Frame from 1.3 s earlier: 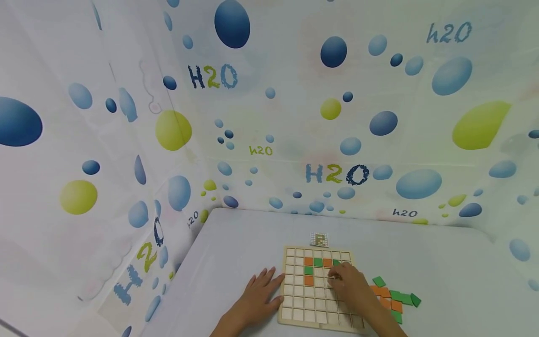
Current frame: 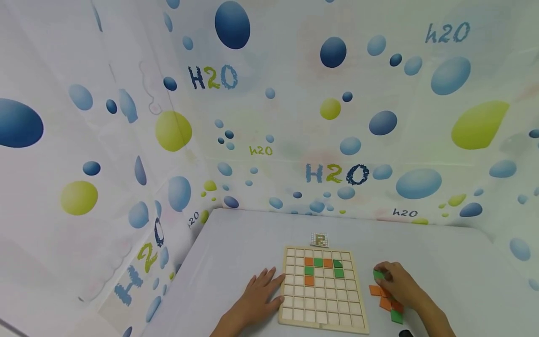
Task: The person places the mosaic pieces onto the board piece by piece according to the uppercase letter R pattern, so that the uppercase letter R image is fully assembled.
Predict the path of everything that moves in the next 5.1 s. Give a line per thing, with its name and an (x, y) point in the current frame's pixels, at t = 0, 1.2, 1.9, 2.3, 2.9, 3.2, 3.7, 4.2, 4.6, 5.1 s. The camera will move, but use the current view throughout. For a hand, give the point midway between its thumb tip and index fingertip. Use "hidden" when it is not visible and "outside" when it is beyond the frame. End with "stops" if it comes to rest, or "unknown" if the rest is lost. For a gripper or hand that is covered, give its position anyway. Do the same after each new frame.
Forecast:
green square tile: (378, 275) (368, 279) (343, 273) (324, 278) (319, 282) stops
orange square tile: (375, 290) (375, 290) (375, 290) (375, 290) (375, 290) (375, 290) (375, 290) (375, 290) (375, 290) (378, 280)
right hand: (368, 275) (358, 279) (331, 275) (315, 280) (311, 286) (311, 285) (320, 288) (370, 289) (366, 290) (372, 281)

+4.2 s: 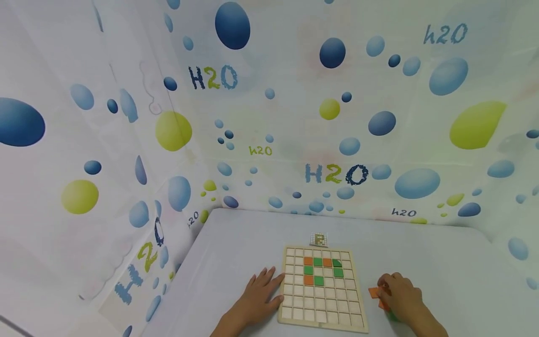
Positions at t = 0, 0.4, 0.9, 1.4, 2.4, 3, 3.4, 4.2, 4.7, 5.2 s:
orange square tile: (374, 292) (374, 290) (377, 279) (369, 275) (370, 276) (352, 273) (336, 277) (329, 283) stops
right hand: (369, 289) (365, 289) (371, 281) (360, 274) (361, 275) (343, 271) (326, 278) (320, 286) (341, 285) (411, 303)

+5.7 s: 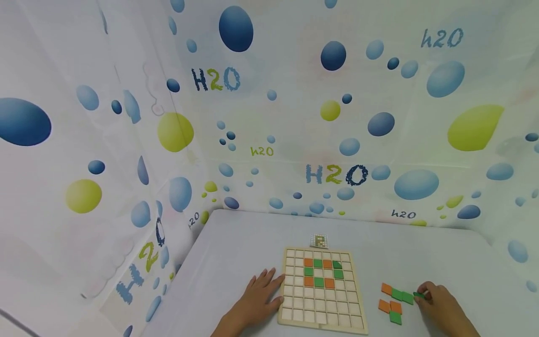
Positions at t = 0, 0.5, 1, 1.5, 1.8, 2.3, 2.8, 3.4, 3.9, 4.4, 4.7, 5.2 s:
dark green quarter-circle tile: (419, 295) (430, 297) (428, 302) (429, 298) (420, 289) (404, 278) (358, 280) (341, 281) stops
right hand: (410, 299) (423, 301) (419, 306) (418, 302) (410, 292) (392, 280) (348, 281) (332, 287) (333, 287) (344, 286) (375, 284) (398, 299)

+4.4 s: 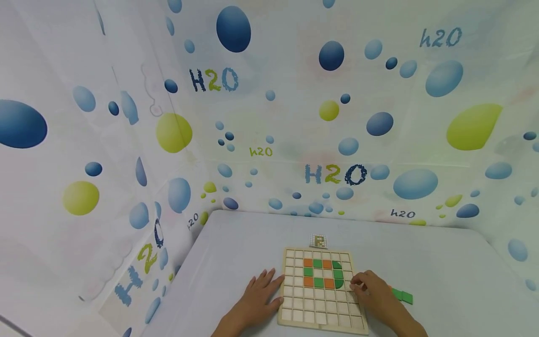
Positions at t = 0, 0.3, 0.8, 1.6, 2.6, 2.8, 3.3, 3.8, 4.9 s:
green square tile: (407, 298) (407, 297) (408, 296) (403, 280) (357, 270) (345, 274) (322, 287) (310, 293) (308, 293)
right hand: (344, 286) (374, 284) (398, 299) (396, 281) (349, 270) (337, 275) (314, 288) (303, 296) (344, 282)

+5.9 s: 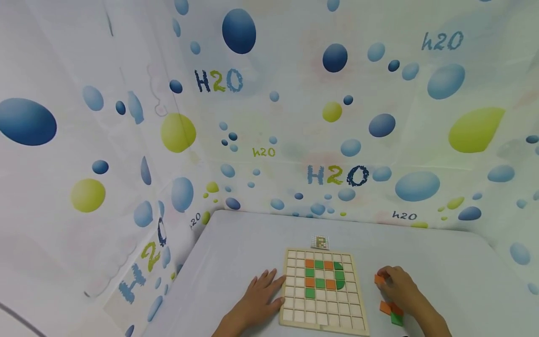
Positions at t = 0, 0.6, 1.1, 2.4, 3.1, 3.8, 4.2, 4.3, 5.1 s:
orange square tile: (379, 280) (378, 279) (373, 285) (321, 295) stops
orange square tile: (385, 308) (385, 308) (385, 308) (385, 308) (385, 308) (385, 308) (385, 308) (385, 308) (374, 291)
right hand: (370, 281) (367, 278) (363, 284) (312, 297) (313, 298) (315, 302) (351, 303) (363, 303) (366, 289)

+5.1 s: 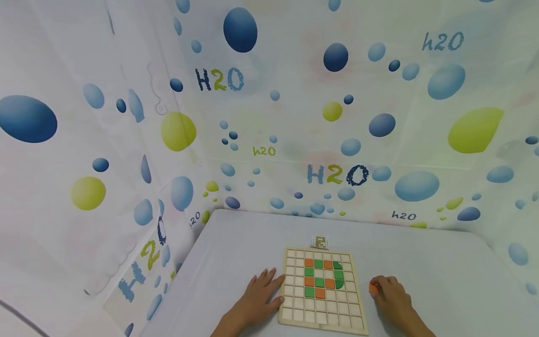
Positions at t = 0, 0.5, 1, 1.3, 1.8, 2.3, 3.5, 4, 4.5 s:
orange square tile: (373, 290) (374, 299) (371, 303) (363, 299) (323, 298) (310, 302) stops
green square tile: (394, 293) (394, 293) (394, 293) (394, 293) (394, 293) (394, 293) hidden (386, 285) (384, 290)
right hand: (365, 289) (364, 299) (362, 303) (353, 298) (312, 299) (301, 307) (364, 286) (374, 285) (373, 290)

